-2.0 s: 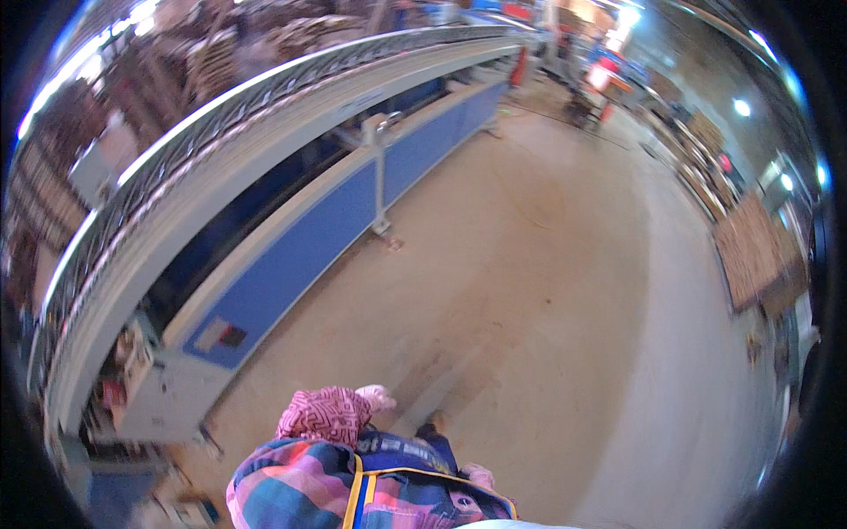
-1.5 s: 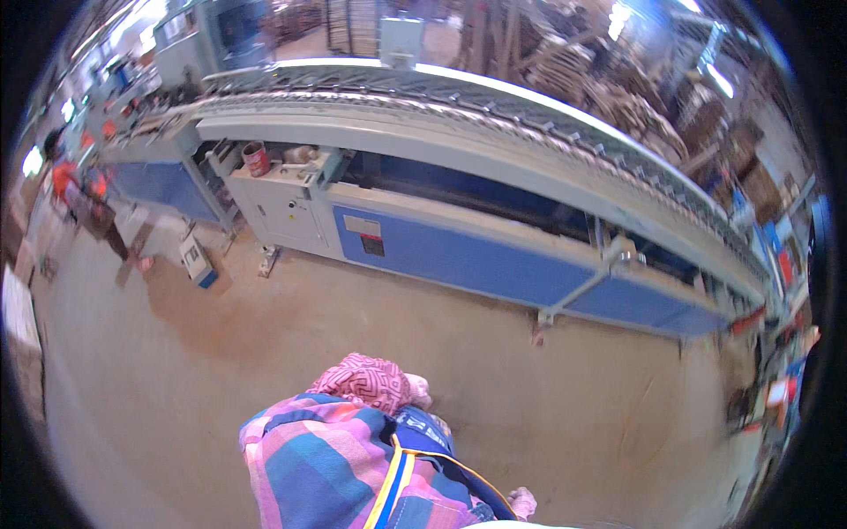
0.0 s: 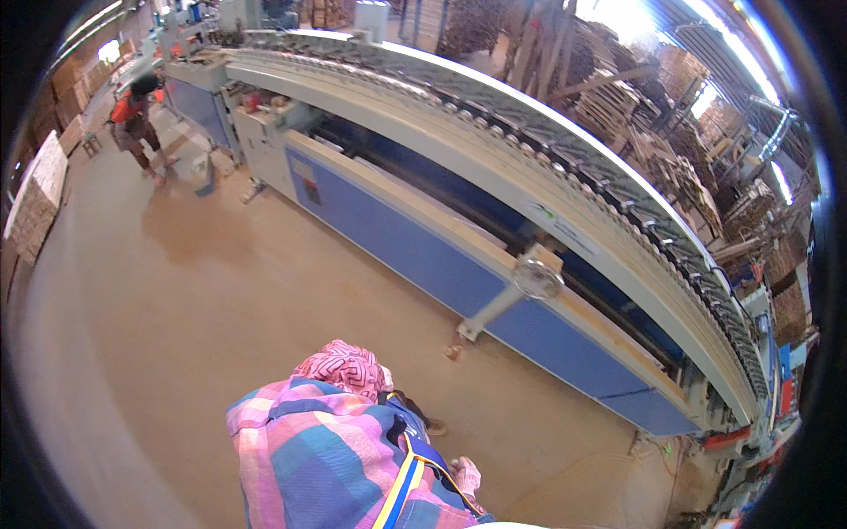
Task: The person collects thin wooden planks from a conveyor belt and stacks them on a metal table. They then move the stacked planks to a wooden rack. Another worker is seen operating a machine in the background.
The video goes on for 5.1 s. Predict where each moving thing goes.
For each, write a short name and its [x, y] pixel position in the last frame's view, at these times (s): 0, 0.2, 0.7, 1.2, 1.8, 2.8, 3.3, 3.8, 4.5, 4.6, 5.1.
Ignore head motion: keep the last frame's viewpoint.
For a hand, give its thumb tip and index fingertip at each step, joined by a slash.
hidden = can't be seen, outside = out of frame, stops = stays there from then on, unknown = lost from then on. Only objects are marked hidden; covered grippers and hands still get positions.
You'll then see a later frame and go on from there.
left hand: [391, 392]/[379, 392] [443, 415]/[431, 414] [505, 454]/[499, 451] [572, 521]/[568, 519] outside outside [674, 512]/[672, 511] [700, 494]/[696, 493] [745, 478]/[742, 480] unknown
right hand: [454, 464]/[453, 463] [487, 475]/[489, 470] outside outside outside outside outside [709, 507]/[707, 507] [720, 493]/[719, 493] [725, 489]/[724, 489] [737, 475]/[735, 476]

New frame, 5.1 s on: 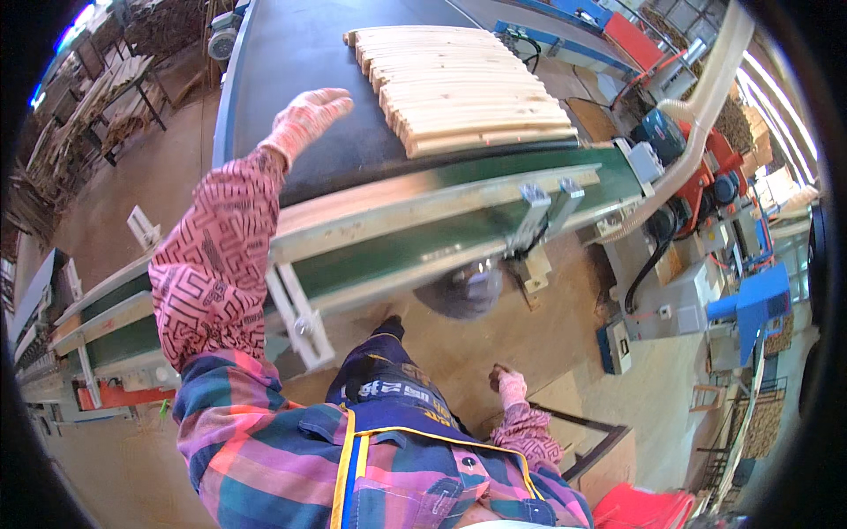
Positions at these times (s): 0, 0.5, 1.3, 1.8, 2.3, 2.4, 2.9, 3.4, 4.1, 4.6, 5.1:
left hand: [348, 106]/[344, 100] [334, 44]/[326, 51] [355, 26]/[349, 36] outside [506, 141]/[510, 131] [410, 159]/[397, 154] [571, 273]/[583, 253] [616, 351]/[611, 343] [640, 335]/[633, 334] [649, 358]/[643, 361] [670, 385]/[666, 387]
right hand: [497, 368]/[494, 367] [509, 365]/[508, 366] [511, 379]/[517, 385] [496, 376]/[493, 370] [511, 416]/[511, 413] [515, 434]/[516, 428] [509, 347]/[507, 343] [586, 365]/[583, 364] [633, 378]/[628, 378] [619, 422]/[617, 421] [665, 430]/[662, 431]

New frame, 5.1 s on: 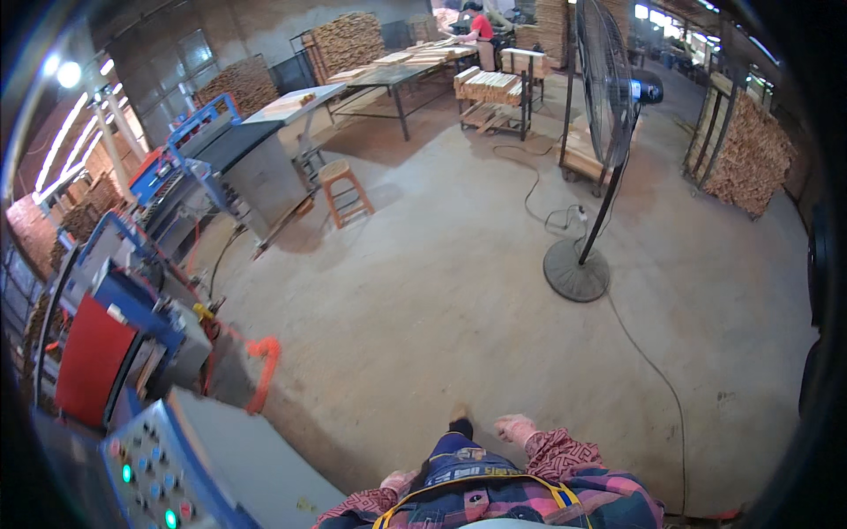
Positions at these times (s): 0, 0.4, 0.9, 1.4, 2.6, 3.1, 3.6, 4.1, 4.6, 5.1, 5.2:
bundle of thin wooden planks: hidden hidden hidden hidden hidden [439, 55] [439, 55] [439, 55] [441, 54] [436, 41] [436, 36]
left hand: [411, 479]/[416, 475] [418, 332]/[424, 329] [385, 252]/[385, 256] [382, 176]/[382, 180] [407, 98]/[409, 100] [425, 79]/[424, 84] [428, 67]/[427, 71] [434, 57]/[427, 59] [441, 52]/[431, 54] [439, 39]/[428, 38] [437, 32]/[427, 28]
right hand: [498, 433]/[496, 427] [529, 334]/[526, 331] [467, 212]/[469, 214] [451, 167]/[451, 167] [439, 92]/[439, 95] [440, 82]/[440, 84] [447, 69]/[447, 69] [447, 48]/[450, 49] [442, 49]/[446, 53] [438, 41]/[441, 43] [439, 37]/[439, 38]

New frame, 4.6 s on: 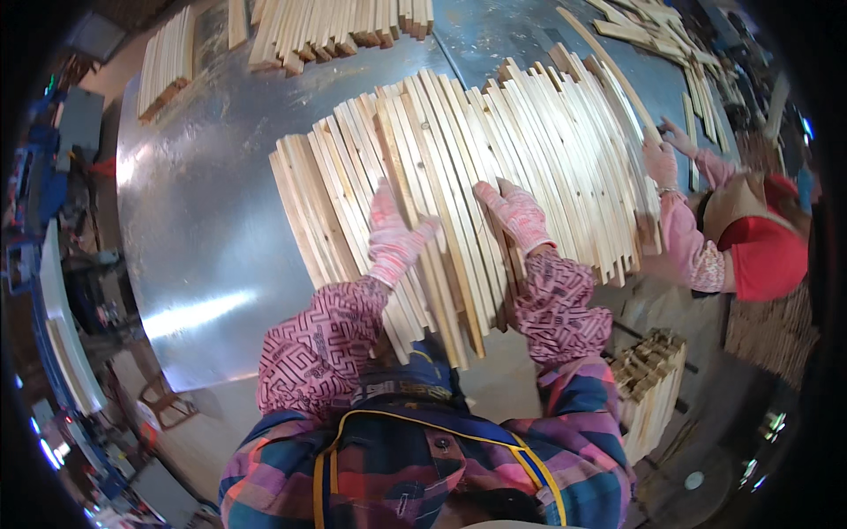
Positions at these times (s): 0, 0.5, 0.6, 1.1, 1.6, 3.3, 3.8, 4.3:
bundle of thin wooden planks: [443, 212] [469, 151] [487, 134] [402, 135] [440, 225] [388, 518] outside [395, 464]
left hand: [440, 220]/[389, 180] [479, 194]/[378, 133] [508, 180]/[365, 55] [413, 212]/[406, 165] [441, 282]/[447, 278] [316, 513]/[335, 504] [349, 527]/[372, 504] [365, 475]/[363, 460]
right hand: [477, 187]/[503, 186] [502, 133]/[519, 137] [534, 117]/[541, 105] [464, 121]/[464, 105] [391, 210]/[405, 169] [355, 519]/[377, 492] outside [401, 476]/[410, 475]

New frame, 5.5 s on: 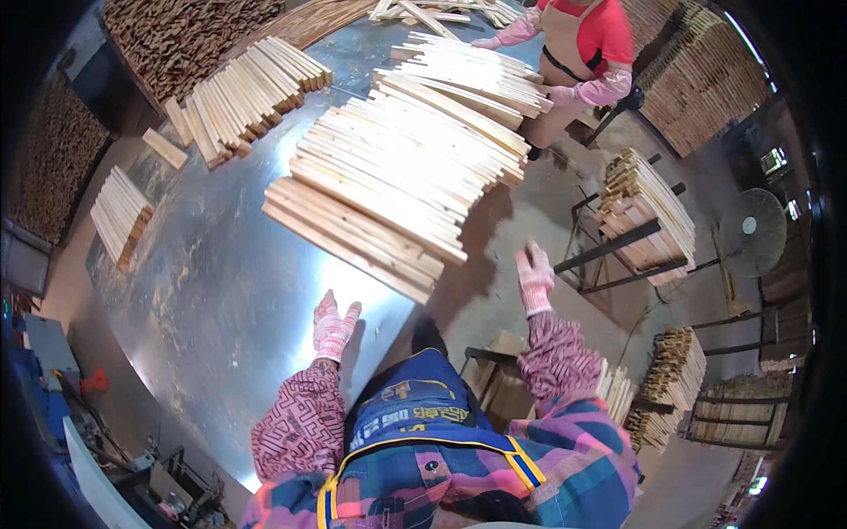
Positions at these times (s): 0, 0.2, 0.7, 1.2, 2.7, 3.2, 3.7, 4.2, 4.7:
large bundle of wooden planks: [390, 185] [394, 175] [381, 178] [340, 260] [295, 423] [239, 509] [174, 508] [169, 501] [157, 515]
wide wooden plank: [457, 112] [454, 106] [424, 99] [411, 204] [323, 406] outside [150, 509] [148, 470] outside
left hand: [355, 309]/[326, 296] [343, 252]/[314, 255] [373, 241]/[336, 249] [289, 329]/[259, 317] [250, 474]/[247, 457] outside outside outside outside
right hand: [516, 252]/[528, 237] [493, 154]/[502, 140] [452, 107]/[459, 116] [423, 208]/[444, 215] unknown

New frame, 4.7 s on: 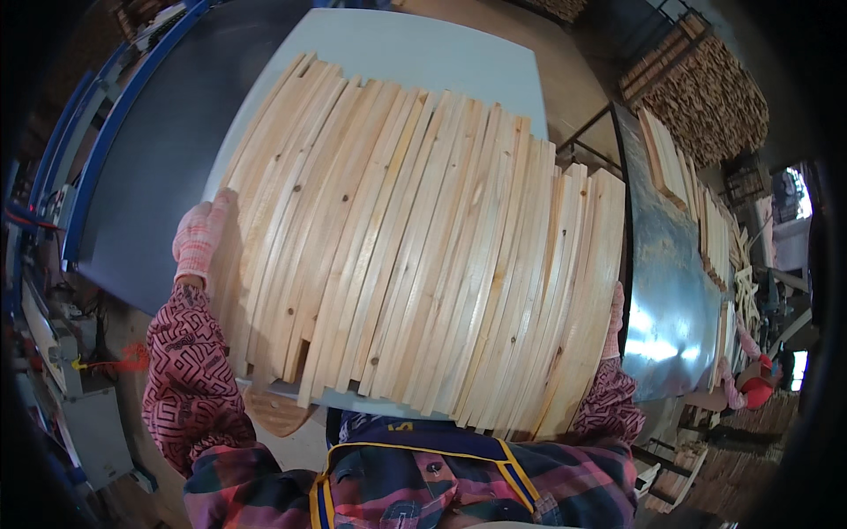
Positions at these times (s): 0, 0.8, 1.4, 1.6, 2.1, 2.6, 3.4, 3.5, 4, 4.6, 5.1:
large bundle of wooden planks: [430, 251] [233, 181] [220, 180] [220, 180] [220, 180] [220, 180] [220, 180] [220, 180] [220, 180] [220, 180] hidden
wide wooden plank: [596, 304] [308, 211] [282, 205] [424, 225] [455, 242] [454, 274] [468, 282] [470, 292] [477, 310] [564, 284] [549, 431]
small bunch of narrow wooden slats: hidden [342, 256] [334, 200] [334, 200] [404, 243] [312, 262] [312, 262] [312, 262] [312, 262] [312, 262] hidden
left hand: [225, 194]/[213, 215] [237, 275]/[216, 242] [314, 275]/[265, 244] [420, 324]/[390, 274] [437, 314]/[389, 256] [266, 329]/[270, 269] [95, 180]/[85, 171] [99, 178]/[88, 171] [198, 153]/[199, 115] [500, 304]/[510, 294] [568, 402]/[572, 401]
right hand: [620, 292]/[596, 280] [395, 165]/[409, 145] [358, 230]/[384, 187] [406, 235]/[401, 209] [441, 229]/[433, 223] [434, 283]/[437, 275] [471, 297]/[459, 292] [482, 298]/[470, 292] [503, 281]/[485, 281] [545, 295]/[551, 295] [515, 465]/[543, 474]

